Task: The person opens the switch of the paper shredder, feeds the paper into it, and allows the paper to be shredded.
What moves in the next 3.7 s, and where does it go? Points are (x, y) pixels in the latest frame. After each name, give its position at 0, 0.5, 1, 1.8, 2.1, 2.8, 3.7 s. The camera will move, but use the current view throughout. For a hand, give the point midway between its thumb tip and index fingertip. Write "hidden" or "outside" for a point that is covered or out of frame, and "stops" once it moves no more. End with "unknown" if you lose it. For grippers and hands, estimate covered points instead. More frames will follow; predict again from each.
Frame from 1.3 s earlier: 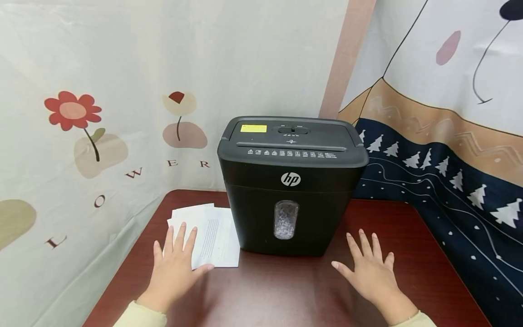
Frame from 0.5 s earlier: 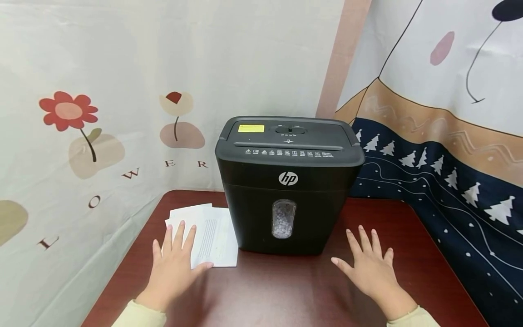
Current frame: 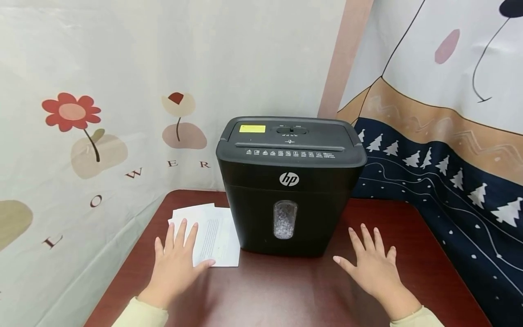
right hand: (335, 243) (338, 239) (344, 233) (356, 206) (364, 191) (351, 176) (336, 169)

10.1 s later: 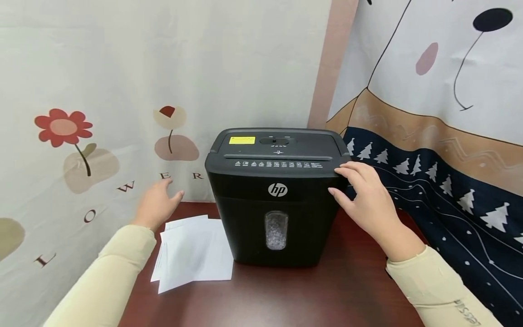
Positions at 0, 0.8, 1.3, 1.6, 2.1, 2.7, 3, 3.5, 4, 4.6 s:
left hand: (168, 186) (168, 234) (173, 251) (178, 255) (185, 262) (189, 256) stops

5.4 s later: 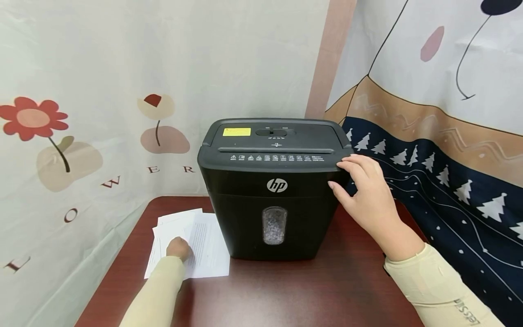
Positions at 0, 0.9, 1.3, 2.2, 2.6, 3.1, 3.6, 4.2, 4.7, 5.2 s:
printed white paper sheet: (207, 243) (207, 243) (203, 243) (185, 245) (178, 244) (170, 242) (162, 232) (156, 222) (173, 214) (215, 205)
left hand: (178, 251) (179, 252) (176, 252) (152, 257) (146, 259) (135, 260) (128, 251) (117, 244) (133, 236) (175, 224)

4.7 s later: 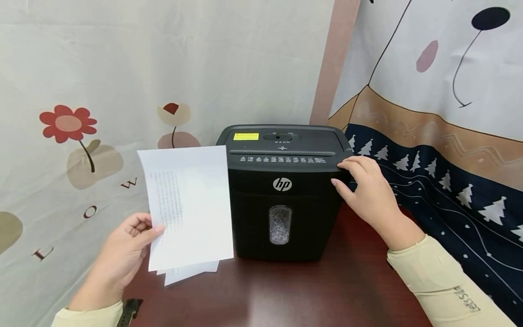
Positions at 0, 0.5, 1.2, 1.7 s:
printed white paper sheet: (189, 208) (226, 200) (260, 190) hidden
left hand: (154, 226) (191, 215) (220, 204) unknown

